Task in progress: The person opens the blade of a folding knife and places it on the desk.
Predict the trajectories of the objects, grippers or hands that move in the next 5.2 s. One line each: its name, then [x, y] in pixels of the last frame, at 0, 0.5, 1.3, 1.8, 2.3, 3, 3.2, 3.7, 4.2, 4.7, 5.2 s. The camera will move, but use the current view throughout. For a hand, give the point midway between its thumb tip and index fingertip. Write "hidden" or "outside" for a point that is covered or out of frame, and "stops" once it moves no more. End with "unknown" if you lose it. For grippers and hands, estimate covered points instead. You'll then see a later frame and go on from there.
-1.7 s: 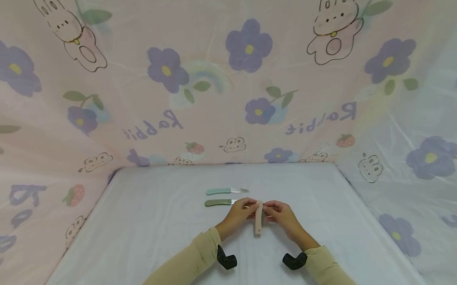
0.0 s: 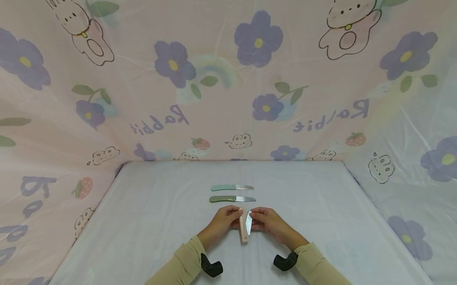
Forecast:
pink folding knife: [243, 227] [243, 226] [240, 218] [239, 214] [237, 209] [236, 208] [237, 208] [235, 207] stops
left hand: [245, 213] [243, 211] [232, 206] [226, 205] [222, 204] [218, 206] [218, 207] [216, 206] [215, 208] stops
right hand: [251, 216] [253, 215] [261, 210] [263, 208] [263, 207] [262, 211] [262, 212] [260, 210] [257, 210] stops

